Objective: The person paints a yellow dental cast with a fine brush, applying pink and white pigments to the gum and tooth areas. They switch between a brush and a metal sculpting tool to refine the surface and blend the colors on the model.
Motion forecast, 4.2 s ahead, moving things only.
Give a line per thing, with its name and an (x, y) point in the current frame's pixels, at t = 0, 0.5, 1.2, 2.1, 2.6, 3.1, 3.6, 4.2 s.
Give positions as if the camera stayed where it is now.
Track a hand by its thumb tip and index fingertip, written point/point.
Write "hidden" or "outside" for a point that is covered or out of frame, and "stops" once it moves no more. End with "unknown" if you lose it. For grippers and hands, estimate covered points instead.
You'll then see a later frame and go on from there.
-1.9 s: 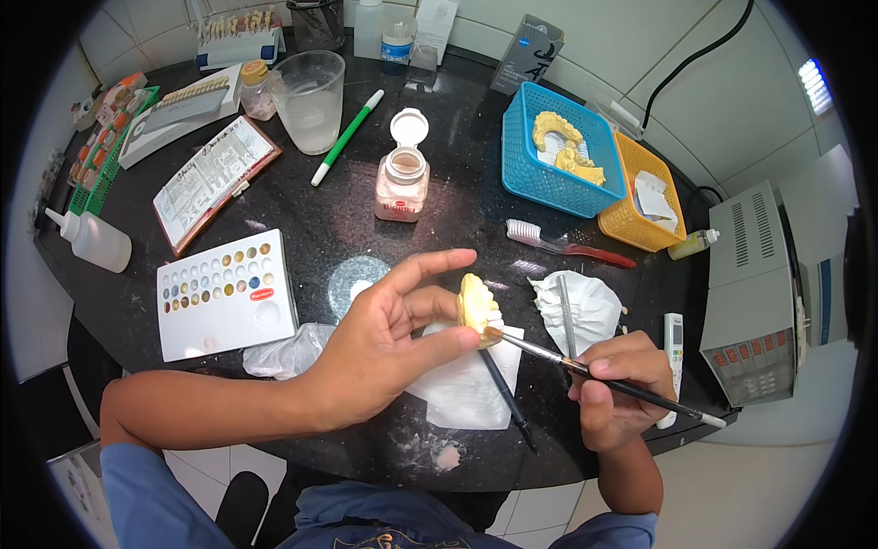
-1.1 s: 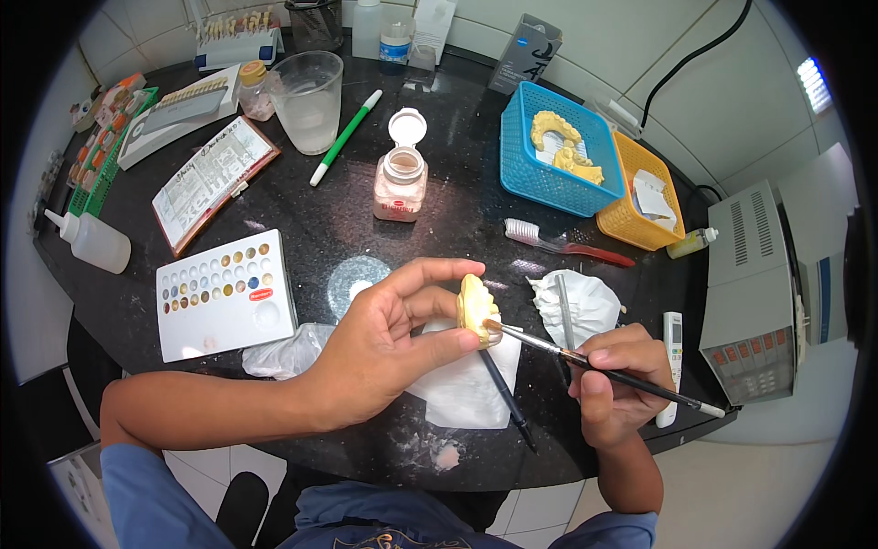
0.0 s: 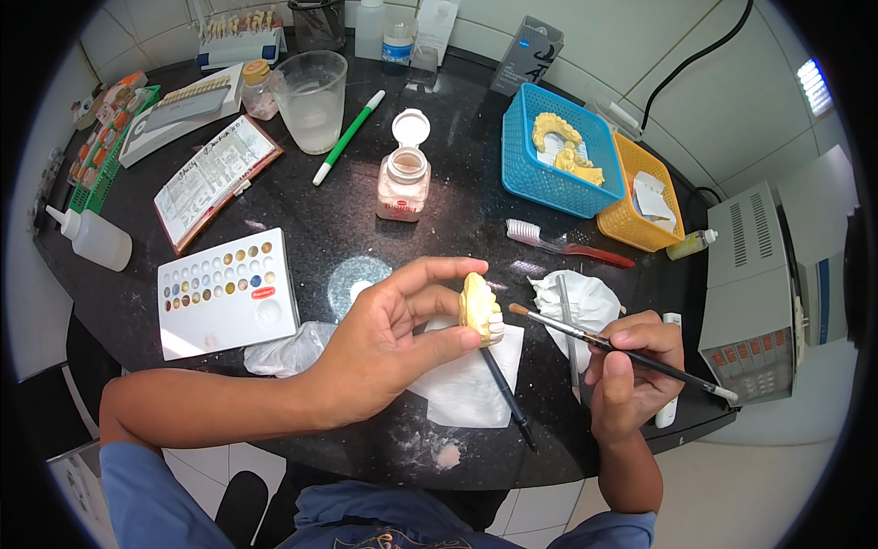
fine paintbrush with black handle: (623, 353) (621, 359) (617, 364) (621, 361) (609, 371) (620, 368) (621, 368) (550, 417)
left hand: (476, 343)/(479, 271) (476, 343)/(479, 271) (473, 333)/(476, 268) (470, 332)/(475, 271) (469, 327)/(473, 271) (468, 319)/(474, 275) (469, 316)/(476, 274) (473, 333)/(476, 270)
right hand: (610, 356)/(622, 338) (606, 366)/(616, 348) (599, 368)/(609, 350) (601, 365)/(614, 346) (592, 377)/(605, 357) (603, 371)/(614, 353) (606, 370)/(617, 352) (526, 414)/(524, 401)

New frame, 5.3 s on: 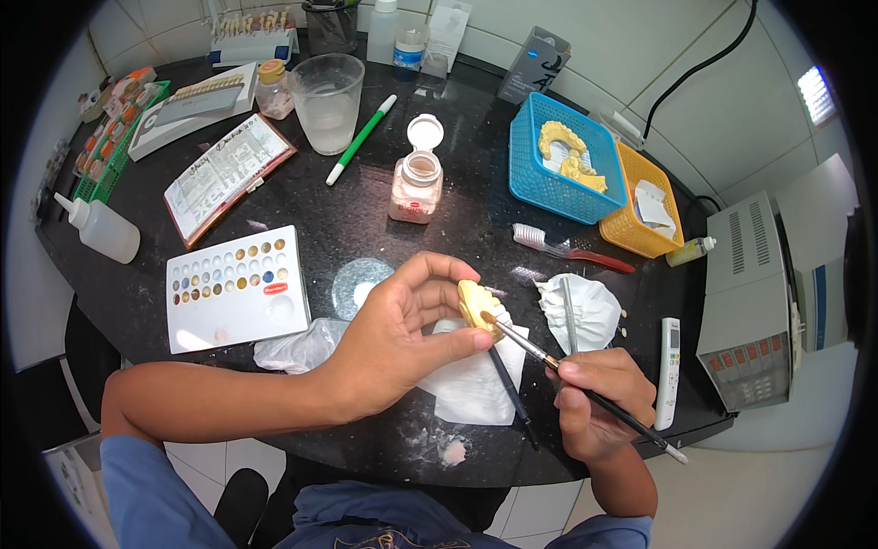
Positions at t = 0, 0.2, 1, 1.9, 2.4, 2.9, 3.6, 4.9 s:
yellow dental cast with white front teeth: (481, 309) (481, 309) (484, 305) (482, 304) (481, 304) (479, 304) (476, 284) (490, 297)
fine paintbrush with black handle: (586, 388) (598, 393) (593, 387) (588, 391) (588, 391) (613, 380) (607, 374) (594, 371)
left hand: (491, 341)/(476, 283) (489, 339)/(474, 281) (480, 330)/(473, 273) (478, 315)/(472, 269) unknown
right hand: (563, 387)/(567, 368) (572, 389)/(576, 374) (574, 385)/(575, 372) (569, 393)/(571, 381) (566, 389)/(568, 377) (587, 374)/(588, 360) (601, 375)/(615, 363) (581, 374)/(593, 361)

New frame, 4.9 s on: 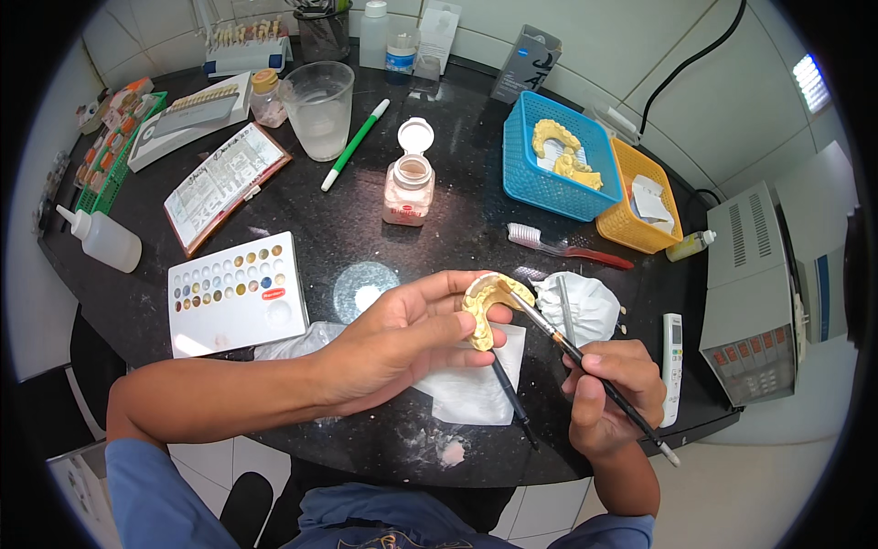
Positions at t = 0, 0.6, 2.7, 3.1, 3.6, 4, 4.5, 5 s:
right hand: (578, 372)/(589, 359) (563, 376)/(573, 360) (567, 371)/(577, 357) (568, 372)/(577, 356) (562, 379)/(570, 363) (571, 387)/(580, 373) (572, 388)/(582, 373) (564, 385)/(574, 371)

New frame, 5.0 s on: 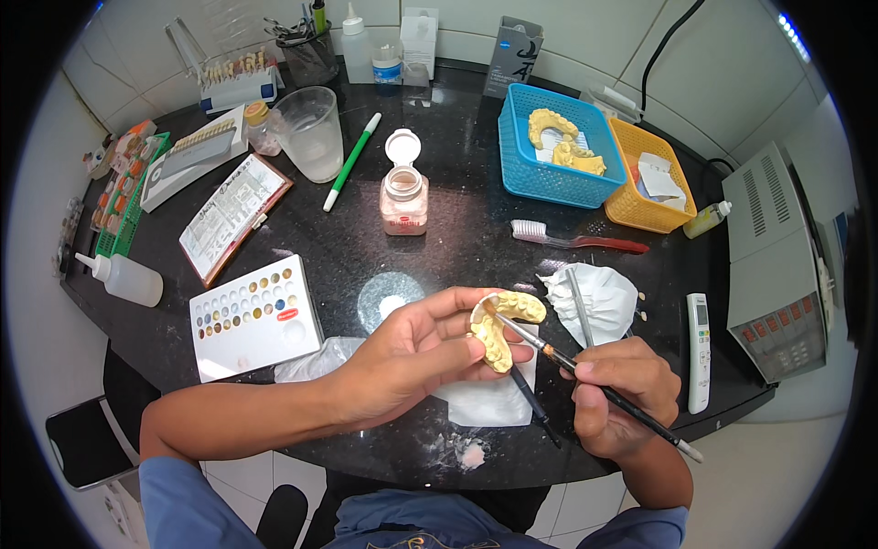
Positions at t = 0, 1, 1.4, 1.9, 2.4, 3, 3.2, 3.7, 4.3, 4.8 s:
fine paintbrush with black handle: (593, 380) (596, 383) (596, 382) (600, 382) (600, 379) (603, 379) (610, 388) (593, 389) (591, 391) (621, 343)
right hand: (576, 382)/(583, 367) (581, 387)/(586, 372) (578, 384)/(586, 369) (582, 384)/(589, 370) (584, 384)/(591, 368) (586, 383)/(593, 367) (590, 398)/(600, 380) (569, 414)/(565, 401) (573, 419)/(562, 402) (603, 333)/(610, 326)

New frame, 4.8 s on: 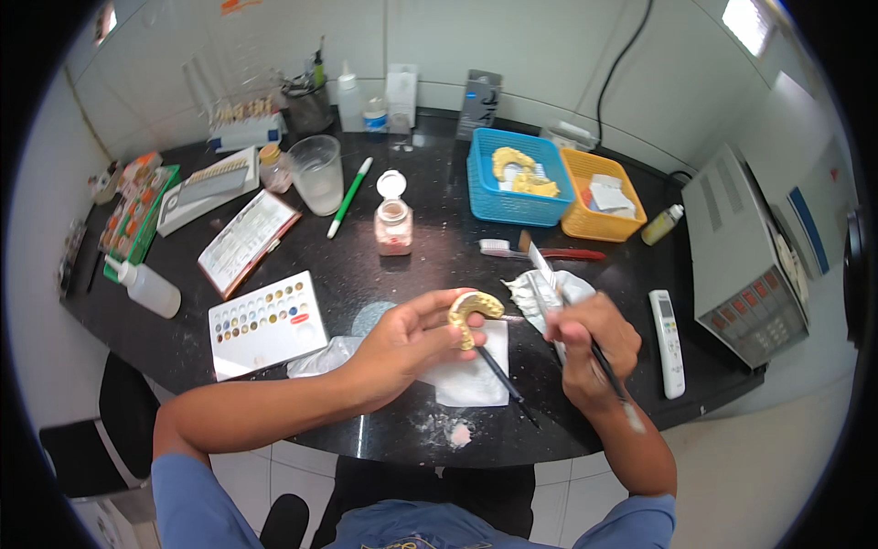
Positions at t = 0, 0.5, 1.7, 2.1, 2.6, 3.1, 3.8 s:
yellow dental cast with white front teeth: (468, 306) (463, 304) (467, 302) (469, 312) (475, 322) (474, 323) hidden
fine paintbrush with black handle: (583, 334) (492, 315) stops
metal sculpting knife: (556, 340) hidden (577, 318) (563, 329) (529, 365) stops
left hand: (465, 328)/(472, 295) (460, 324)/(468, 297) (460, 317)/(470, 294) (457, 320)/(476, 309) stops
right hand: (557, 316)/(560, 308) (543, 296)/(533, 280) (565, 324)/(575, 299) (546, 331)/(561, 315) (497, 358)/(513, 338) (493, 358)/(504, 334) (494, 355)/(504, 339)

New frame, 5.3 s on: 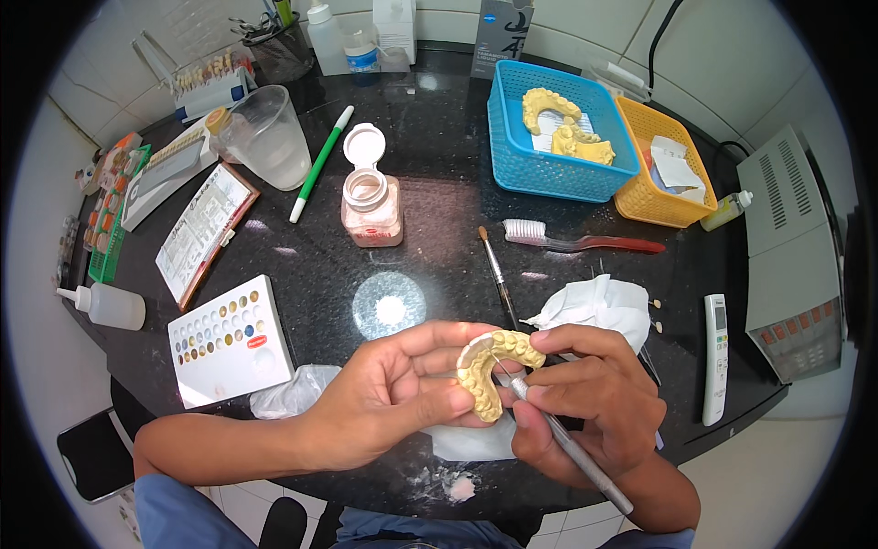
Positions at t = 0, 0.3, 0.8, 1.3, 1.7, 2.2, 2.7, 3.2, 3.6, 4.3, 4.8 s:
right hand: (518, 398)/(536, 389) (518, 399)/(536, 391) (518, 400)/(535, 391) (518, 400)/(536, 390) (519, 398)/(536, 392) (527, 399)/(542, 392) (514, 405)/(530, 394) (509, 417)/(529, 411) (506, 409)/(523, 400) (511, 405)/(524, 395) (512, 403)/(524, 395)

